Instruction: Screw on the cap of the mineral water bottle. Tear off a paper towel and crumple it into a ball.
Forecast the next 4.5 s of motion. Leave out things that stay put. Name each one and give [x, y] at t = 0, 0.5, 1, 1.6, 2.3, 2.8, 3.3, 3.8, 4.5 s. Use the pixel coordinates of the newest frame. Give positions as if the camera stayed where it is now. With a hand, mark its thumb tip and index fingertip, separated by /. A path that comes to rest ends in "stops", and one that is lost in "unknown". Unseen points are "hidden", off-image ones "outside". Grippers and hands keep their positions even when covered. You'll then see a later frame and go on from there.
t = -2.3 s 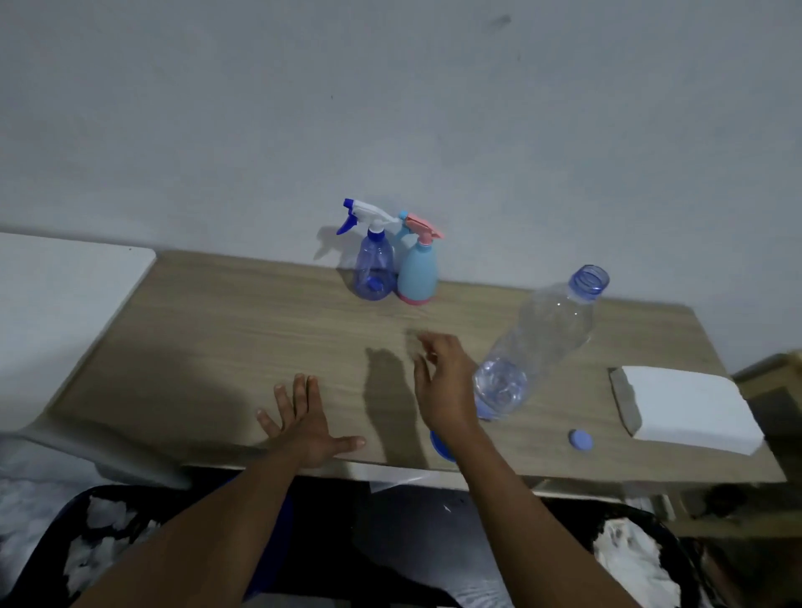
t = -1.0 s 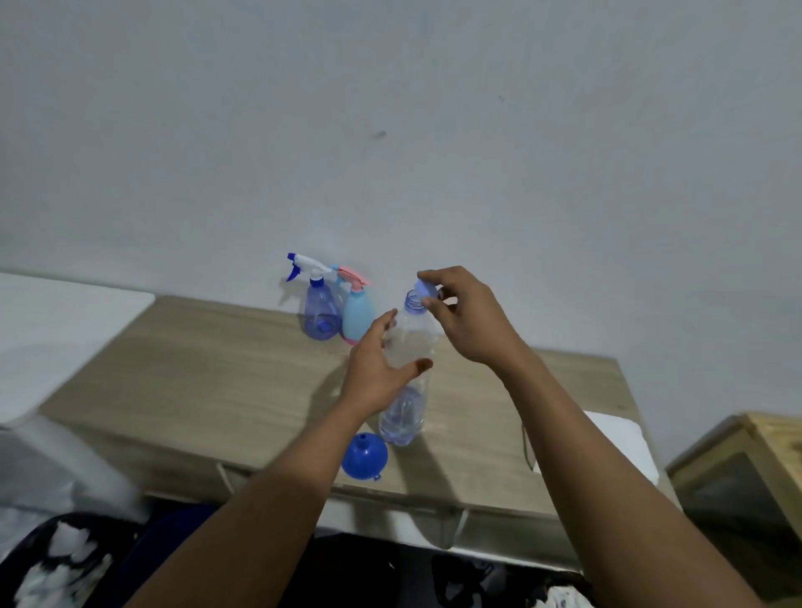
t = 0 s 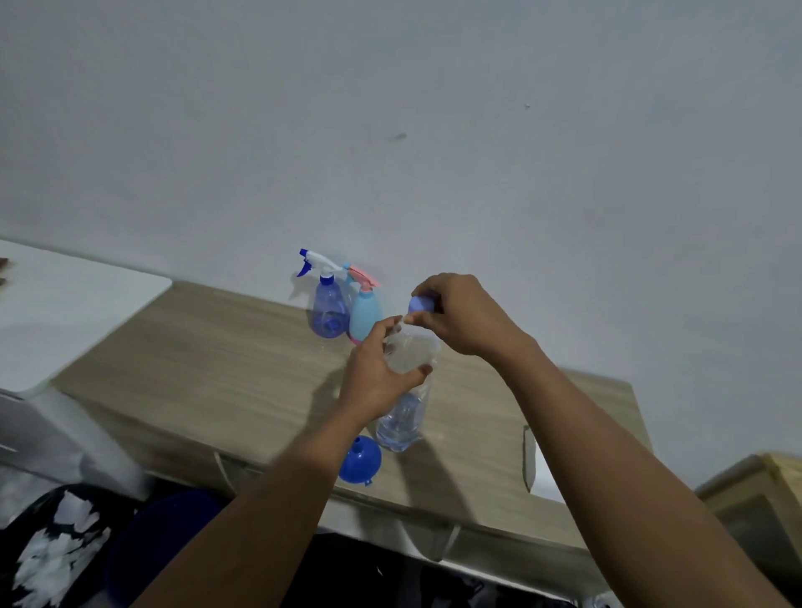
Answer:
clear plastic water bottle: [410, 374] [406, 372] [410, 373] [426, 363] [452, 292] [449, 286] stops
blue bottle cap: [421, 305] [420, 305] [428, 312] [450, 306] [471, 240] [463, 233] [457, 229] stops
blue plastic funnel: [360, 460] [360, 460] [361, 454] [364, 420] [402, 351] [402, 343] stops
white paper towel sheet: [544, 474] [544, 474] [544, 474] [544, 474] [544, 474] [544, 474] [544, 474] [544, 474] [599, 468]
left hand: [433, 365]/[400, 319] [435, 365]/[397, 318] [381, 471]/[355, 415] [360, 426]/[357, 392] [402, 351]/[395, 332] [400, 349]/[392, 322] [399, 348]/[385, 315] [516, 455]/[500, 445] [548, 490]/[535, 498]
right hand: [407, 313]/[416, 302] [390, 304]/[427, 308] [392, 418]/[433, 395] [389, 410]/[421, 389] [423, 335]/[436, 313] [419, 332]/[450, 319] [427, 346]/[471, 326] [616, 460]/[627, 455] [654, 527]/[653, 532]

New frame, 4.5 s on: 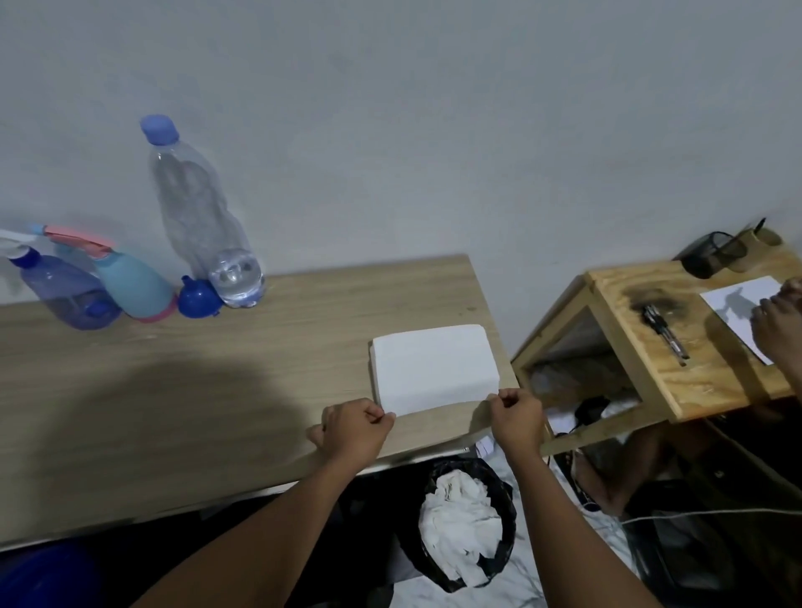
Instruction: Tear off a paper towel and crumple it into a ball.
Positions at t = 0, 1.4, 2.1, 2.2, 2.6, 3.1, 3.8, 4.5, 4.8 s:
white paper towel sheet: [435, 367] [423, 399] [215, 430] [166, 445] [30, 394] [21, 402] [58, 401] [157, 379] [217, 369]
left hand: [393, 408]/[382, 421] [376, 388]/[382, 382] [165, 458]/[166, 391] [111, 471]/[116, 403] outside outside [31, 394]/[31, 365] [140, 371]/[133, 338] [201, 361]/[195, 329]
right hand: [494, 395]/[494, 398] [474, 403]/[463, 365] [269, 413]/[263, 383] [209, 426]/[213, 388] [93, 393]/[102, 345] [91, 367]/[113, 347] [53, 390]/[75, 353] [155, 372]/[174, 336] [215, 364]/[234, 329]

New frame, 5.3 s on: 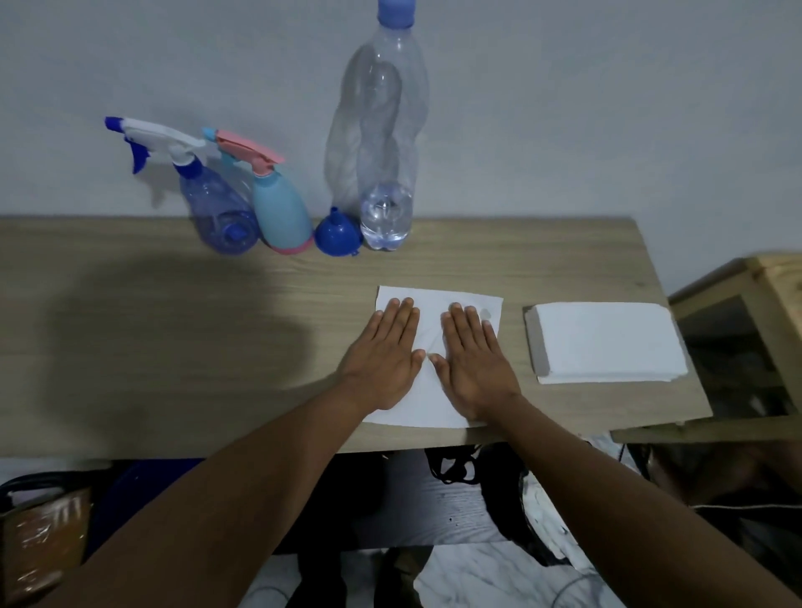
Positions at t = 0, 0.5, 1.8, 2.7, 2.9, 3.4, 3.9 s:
white paper towel sheet: [430, 357] [408, 409] [193, 362] [189, 392] [209, 393] [480, 424] [632, 550]
left hand: [419, 347]/[410, 306] [392, 400]/[380, 358] [169, 353]/[171, 315] [148, 401]/[153, 387] [160, 392]/[165, 387] [434, 429]/[455, 409] [605, 557]/[607, 535]
right hand: [435, 352]/[450, 312] [413, 401]/[426, 356] [205, 328]/[215, 298] [226, 395]/[215, 367] [263, 382]/[253, 376] [533, 447]/[528, 427] [677, 575]/[681, 568]

